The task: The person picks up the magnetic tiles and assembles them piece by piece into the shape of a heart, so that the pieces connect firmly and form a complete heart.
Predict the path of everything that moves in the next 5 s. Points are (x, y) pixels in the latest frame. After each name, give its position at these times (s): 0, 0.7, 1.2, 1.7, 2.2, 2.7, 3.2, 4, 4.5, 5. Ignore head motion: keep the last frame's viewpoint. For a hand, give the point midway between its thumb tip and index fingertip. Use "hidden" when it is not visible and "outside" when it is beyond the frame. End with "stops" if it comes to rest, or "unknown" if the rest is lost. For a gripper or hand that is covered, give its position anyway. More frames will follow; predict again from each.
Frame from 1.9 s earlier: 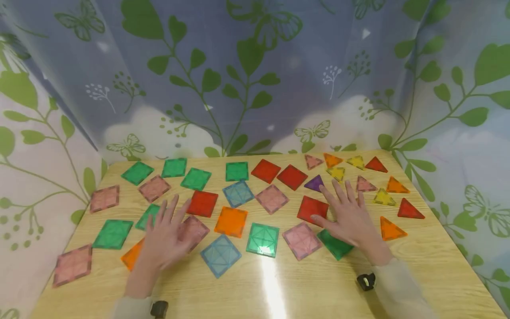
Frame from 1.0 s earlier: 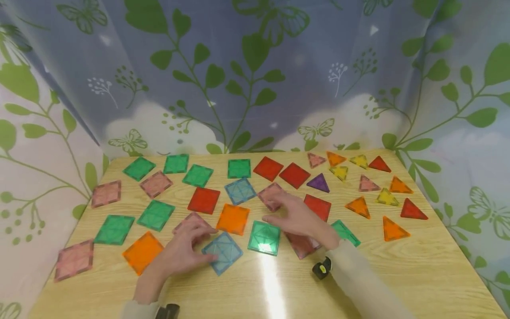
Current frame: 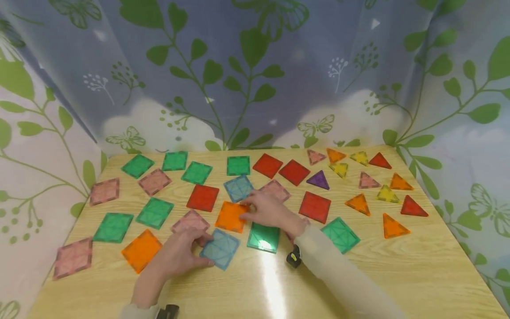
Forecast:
blue square magnetic tile: (220, 249) (229, 248) (228, 248) (228, 253) (228, 257) (229, 257) (231, 254) (231, 253) (236, 251) (241, 251)
green square magnetic tile: (264, 237) (264, 237) (264, 235) (263, 235) (263, 229) (262, 227) (262, 223) (262, 223) (265, 219) (268, 218)
pink square magnetic tile: (302, 244) (302, 244) (302, 244) (302, 244) (302, 244) (302, 244) (302, 235) (297, 244) (289, 246) (276, 248)
left hand: (217, 247) (222, 245) (231, 225) (230, 233) (230, 235) (231, 235) (231, 233) (231, 233) (234, 232) (238, 231)
right hand: (241, 209) (245, 208) (264, 220) (266, 234) (266, 228) (270, 223) (298, 229) (297, 245) (288, 248) (278, 248)

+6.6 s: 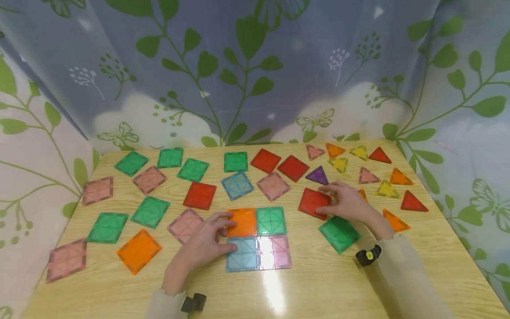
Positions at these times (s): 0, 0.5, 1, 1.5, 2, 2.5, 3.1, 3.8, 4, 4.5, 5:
red square magnetic tile: (314, 203) (314, 204) (311, 204) (304, 201) (291, 197) (270, 192) (254, 197) (242, 199) stops
right hand: (315, 198) (315, 201) (312, 197) (308, 192) (296, 188) (279, 185) (262, 188) (252, 189) stops

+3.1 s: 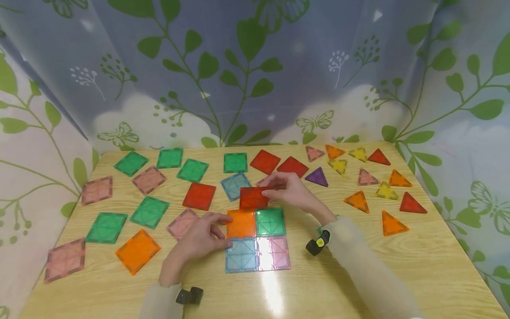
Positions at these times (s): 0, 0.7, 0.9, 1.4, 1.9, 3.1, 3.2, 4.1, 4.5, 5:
red square magnetic tile: (253, 198) (241, 199) stops
pink square magnetic tile: (265, 182) hidden hidden hidden hidden hidden hidden (273, 186) (275, 186) (278, 188)
left hand: (234, 228) (233, 228) (233, 228) (233, 228) (234, 228) (233, 227) (233, 227) (232, 194) stops
right hand: (262, 189) (251, 189) (250, 190) (249, 189) (251, 191) (254, 196) (253, 196) (278, 185) (281, 182) (283, 187)

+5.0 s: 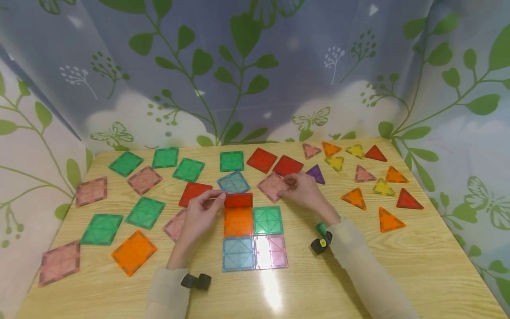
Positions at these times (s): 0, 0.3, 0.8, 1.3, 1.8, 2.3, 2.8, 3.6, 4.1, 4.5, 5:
pink square magnetic tile: (273, 187) (276, 189) (275, 190) (275, 192) (272, 193) (268, 199) stops
green square magnetic tile: (322, 229) (322, 229) (322, 229) (322, 229) (322, 229) (322, 229) (322, 229) (322, 229) (322, 229) (322, 229) (346, 233)
left hand: (227, 193) (227, 193) (226, 193) (226, 193) (226, 193) (226, 193) (226, 193) (230, 191) (246, 190) (255, 191) (257, 194)
right hand: (280, 186) (284, 188) (284, 189) (282, 191) (280, 188) (275, 196) (275, 198) (275, 196) (296, 201) (327, 210) (335, 221)

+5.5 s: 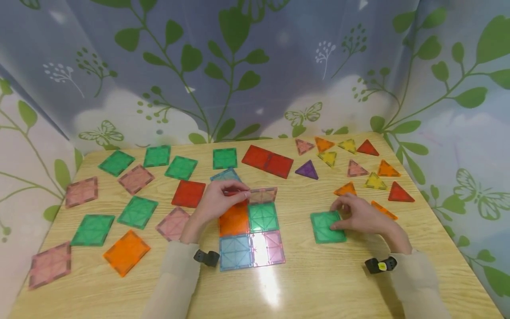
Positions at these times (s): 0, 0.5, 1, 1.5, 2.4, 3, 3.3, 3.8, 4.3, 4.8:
green square magnetic tile: (328, 227) (317, 220) (299, 213) (291, 212) (288, 210) (291, 211) (287, 208) (282, 209) stops
right hand: (327, 217) (318, 208) (300, 201) (295, 197) (291, 196) (294, 197) (286, 193) (279, 193) (279, 192) (293, 179)

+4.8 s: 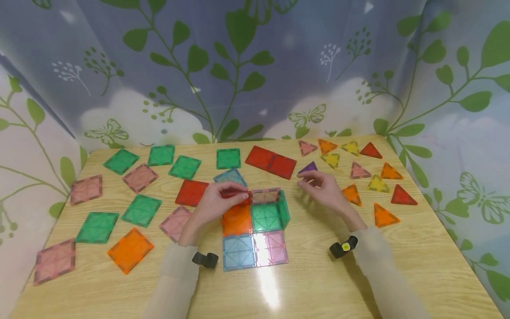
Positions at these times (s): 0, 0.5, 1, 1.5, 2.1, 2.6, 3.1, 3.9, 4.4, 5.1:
red square magnetic tile: (282, 167) (281, 167) (282, 167) (291, 181) (301, 198) (308, 204) (312, 208) (311, 225) (307, 232) (300, 241)
red square magnetic tile: (260, 158) (260, 158) (260, 159) (272, 168) (283, 179) (287, 191) stops
right hand: (296, 180) (289, 170) (284, 168) (289, 181) (298, 181) (300, 188) (298, 188) (306, 209) (308, 216) (304, 225)

